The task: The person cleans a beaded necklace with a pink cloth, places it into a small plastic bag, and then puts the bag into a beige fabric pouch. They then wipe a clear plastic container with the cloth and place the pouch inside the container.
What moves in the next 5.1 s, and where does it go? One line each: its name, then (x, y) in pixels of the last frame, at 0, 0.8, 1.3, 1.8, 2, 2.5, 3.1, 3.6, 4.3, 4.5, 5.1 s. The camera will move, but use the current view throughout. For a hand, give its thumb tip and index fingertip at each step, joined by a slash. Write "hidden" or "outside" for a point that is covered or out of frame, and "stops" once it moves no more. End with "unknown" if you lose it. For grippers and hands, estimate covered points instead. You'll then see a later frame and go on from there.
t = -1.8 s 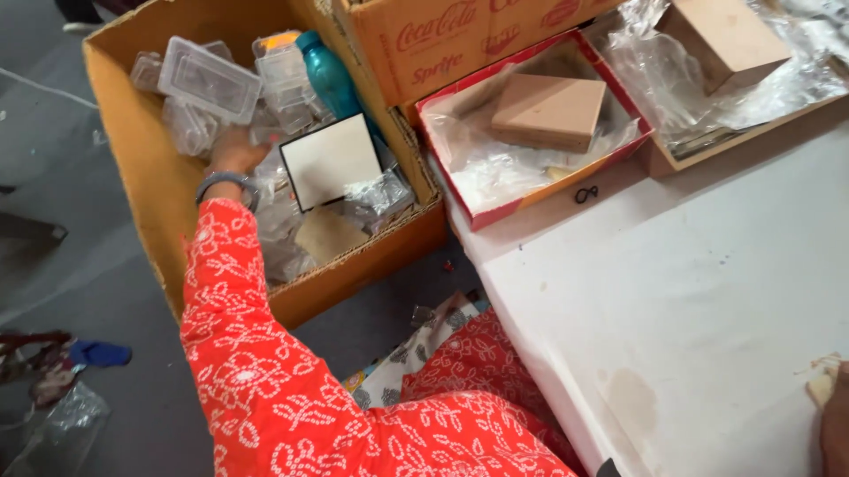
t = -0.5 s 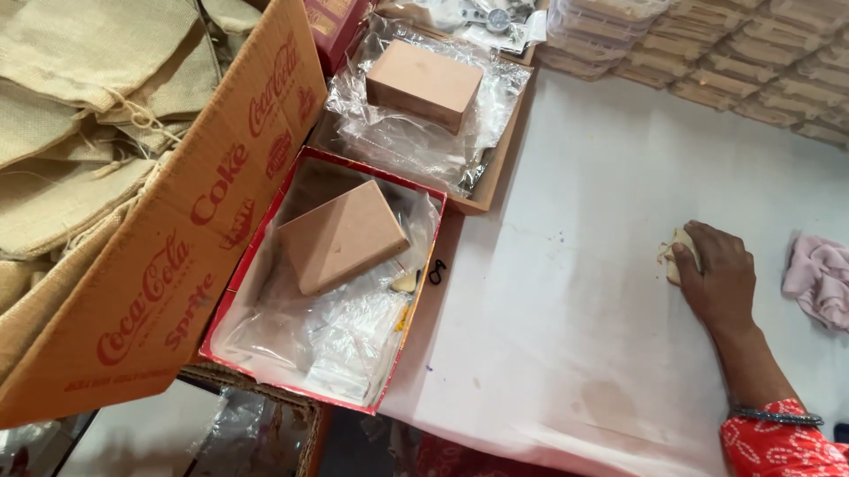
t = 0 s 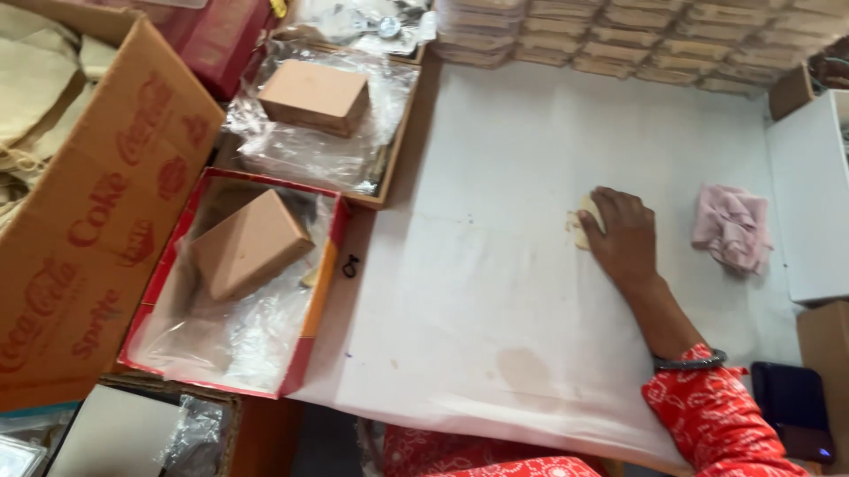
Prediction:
small clear plastic container: hidden (248, 357) (567, 221) (586, 218) (585, 219) (579, 220) (594, 210) (599, 224) (598, 215) (600, 218) (574, 224)
pink cloth: (731, 228) (731, 228) (731, 228) (748, 190) (642, 191) (616, 195) (724, 230) (716, 224) (716, 224) (716, 224) (694, 215)
beige fabric pouch: (588, 221) (618, 218) (666, 170) (677, 161) stops
right hand: (584, 213)/(595, 194) (596, 207)/(616, 185) (679, 162)/(694, 147) (724, 210)/(739, 189) (644, 205)/(654, 184) (611, 221)/(606, 201) (656, 231)/(674, 191) (609, 235)/(631, 198) (622, 220)/(650, 196) (642, 227)/(646, 202) (661, 225)/(695, 193)

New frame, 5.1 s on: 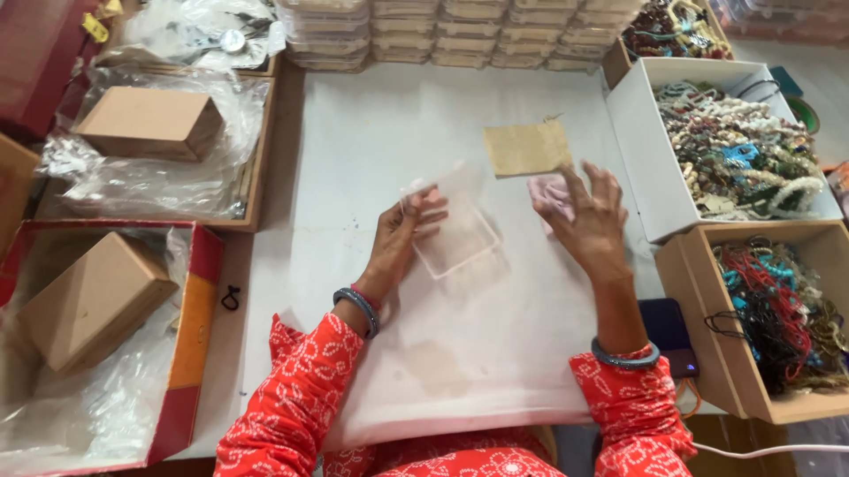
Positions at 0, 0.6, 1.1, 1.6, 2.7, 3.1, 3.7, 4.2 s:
small clear plastic container: (451, 225) (461, 239) (453, 236) (454, 229) (435, 206) (440, 208) (442, 207) (457, 218)
pink cloth: (553, 197) (473, 194) (456, 220) (463, 220) (454, 222) (457, 212) (443, 246) hidden
left hand: (415, 200)/(436, 190) (427, 203)/(447, 182) (433, 208)/(454, 184) (438, 211)/(455, 186) (427, 204)/(435, 181) (426, 212)/(440, 189) (433, 214)/(448, 198) (445, 224)/(456, 204)
right hand: (532, 211)/(555, 175) (474, 207)/(475, 185) (469, 234)/(453, 206) (460, 232)/(453, 203) (460, 237)/(449, 214) (459, 229)/(447, 218) (440, 267)/(432, 259) (451, 263)/(446, 256)

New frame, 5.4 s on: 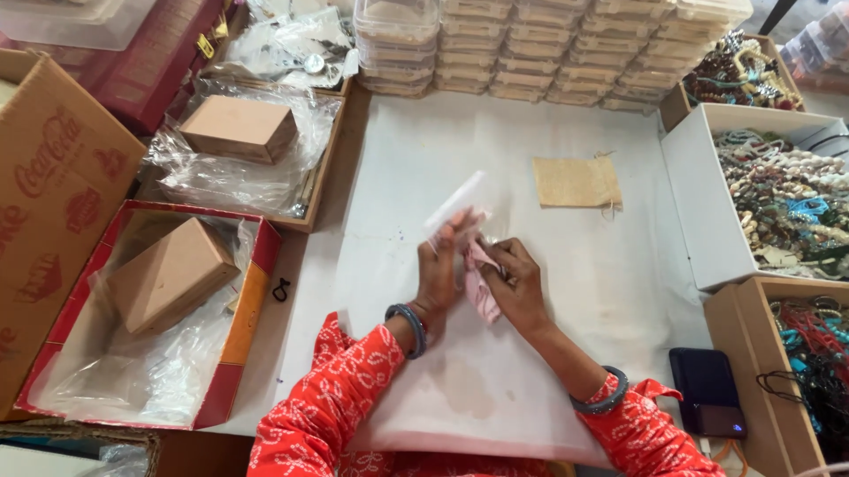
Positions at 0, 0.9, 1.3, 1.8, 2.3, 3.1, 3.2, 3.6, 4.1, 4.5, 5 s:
small clear plastic container: (459, 225) (495, 240) (441, 232) (464, 247) (451, 234) (462, 236) (478, 235) (485, 230) (489, 233) (498, 238) (504, 242)
pink cloth: (482, 278) (514, 249) (498, 253) (515, 266) (492, 259) (475, 267) (463, 275) (469, 276) (511, 248) (494, 270) (495, 273)
left hand: (448, 230)/(468, 211) (484, 247)/(497, 232) (413, 208)/(446, 201) (460, 223)/(480, 226) (424, 210)/(447, 207) (445, 226)/(466, 225) (452, 230)/(475, 227) (466, 243)/(503, 248) (486, 251)/(505, 253) (494, 266)/(509, 262) (499, 282)/(511, 274)
right hand: (484, 266)/(480, 246) (488, 272)/(487, 259) (512, 270)/(502, 256) (525, 247)/(509, 230) (503, 256)/(503, 236) (491, 277)/(484, 254) (479, 284)/(465, 266) (471, 291)/(460, 276) (519, 259)/(517, 236) (501, 269)/(498, 249) (507, 271)/(506, 250)

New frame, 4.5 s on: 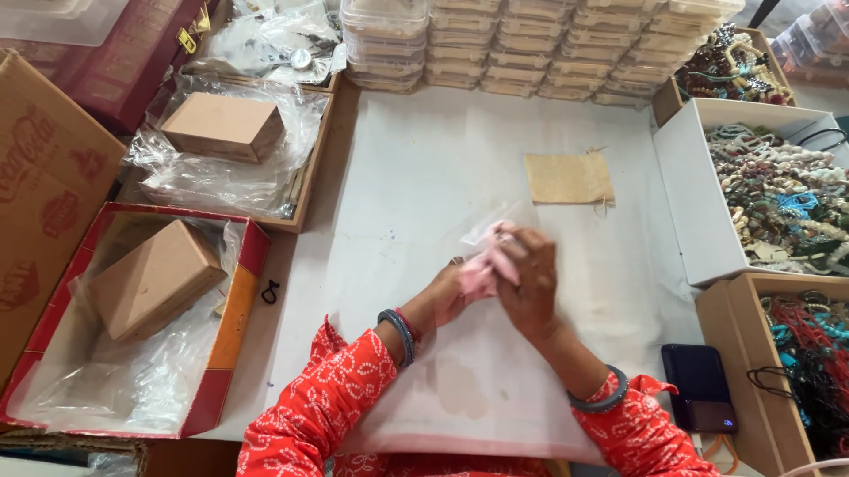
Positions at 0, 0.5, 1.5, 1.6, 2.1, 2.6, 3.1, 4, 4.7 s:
small clear plastic container: (491, 232) (497, 236) (486, 240) (489, 242) (495, 251) (496, 236) (494, 264) (490, 236) (477, 243)
pink cloth: (487, 265) (488, 269) (510, 266) (518, 263) (573, 234) (504, 242) (510, 240) (491, 249) (503, 243)
left hand: (487, 260)/(501, 256) (492, 276)/(504, 268) (485, 246)/(497, 228) (485, 246)/(497, 228) (477, 260)/(487, 222) (475, 236)/(498, 225) (463, 230)/(495, 221) (463, 233)/(481, 214) (449, 220)/(461, 202)
right hand: (494, 265)/(491, 244) (500, 266)/(499, 245) (526, 240)/(515, 227) (543, 236)/(533, 220) (598, 218)/(596, 212) (497, 257)/(501, 232) (508, 246)/(509, 219) (480, 272)/(468, 255) (505, 259)/(488, 238)

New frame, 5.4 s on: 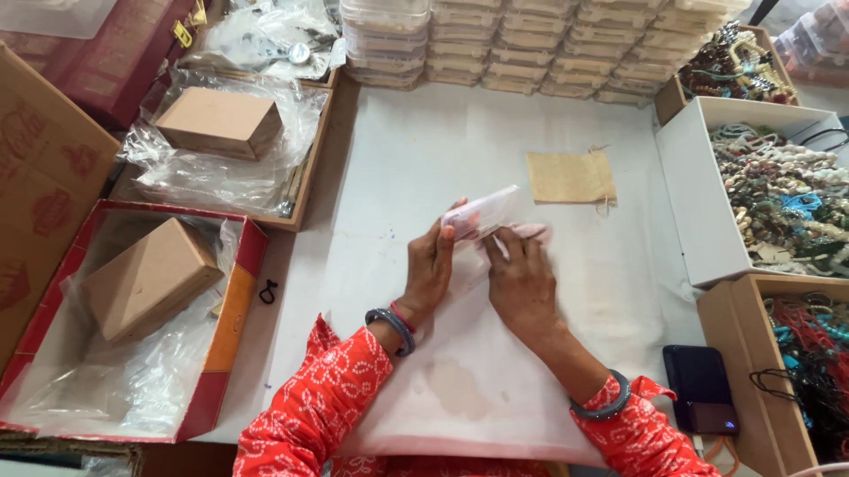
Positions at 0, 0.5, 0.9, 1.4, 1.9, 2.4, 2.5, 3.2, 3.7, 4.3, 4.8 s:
small clear plastic container: (480, 225) (484, 227) (498, 235) (501, 230) (468, 239) (458, 234) (458, 240) (473, 238) (484, 249) (478, 255) (483, 234)
pink cloth: (524, 237) (512, 247) (535, 231) (519, 256) (561, 237) (484, 213) (484, 203) (518, 211) (508, 231) (509, 227) (526, 228)
left hand: (451, 225)/(462, 199) (463, 227)/(468, 202) (485, 238)/(493, 212) (475, 238)/(489, 207) (469, 280)/(475, 230) (466, 264)/(437, 190) (466, 265)/(435, 190) (468, 265)/(445, 185) (491, 270)/(487, 208) (490, 265)/(486, 210) (480, 246)/(475, 214)
right hand: (492, 265)/(484, 240) (484, 278)/(472, 267) (507, 252)/(507, 233) (477, 280)/(473, 274) (599, 221)/(594, 210) (461, 239)/(454, 216) (469, 219)/(461, 201) (513, 235)/(513, 205) (513, 252)/(512, 228) (509, 261)/(491, 239) (526, 233)/(519, 223)

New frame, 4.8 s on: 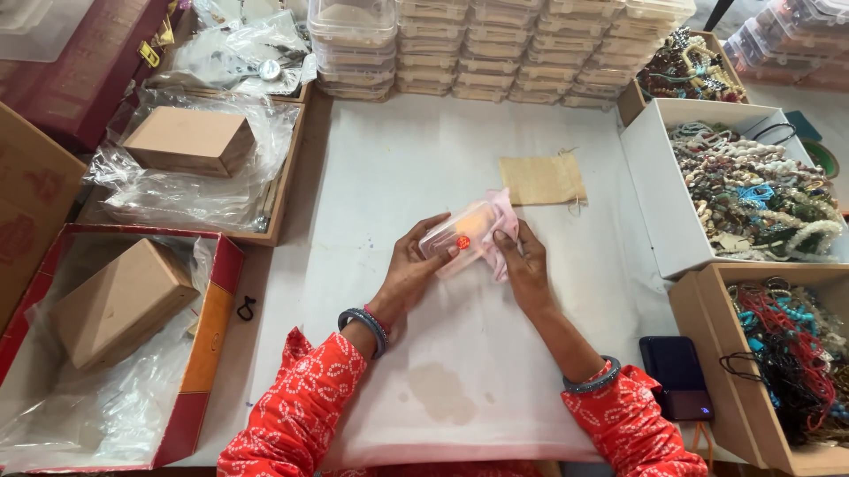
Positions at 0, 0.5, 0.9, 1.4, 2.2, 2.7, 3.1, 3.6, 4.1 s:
small clear plastic container: (460, 238) (454, 249) (426, 232) (425, 227) (458, 261) (468, 240) (467, 243) (473, 252) (475, 261)
pink cloth: (500, 231) (507, 231) (477, 252) (469, 253) (615, 261) stops
left hand: (457, 250)/(452, 219) (444, 233)/(451, 230) (404, 219)/(418, 220) (410, 224)/(412, 208) (445, 233)/(460, 241) (466, 261)/(432, 200) (461, 254)/(434, 206) (463, 256)/(438, 212) (475, 273)/(450, 211)
right hand: (501, 235)/(494, 226) (513, 226)/(506, 227) (470, 270)/(467, 246) (448, 294)/(436, 272) (490, 282)/(476, 234) (489, 258)/(491, 233) (487, 258)/(494, 236) (491, 249)/(501, 234) (469, 267)/(476, 245)

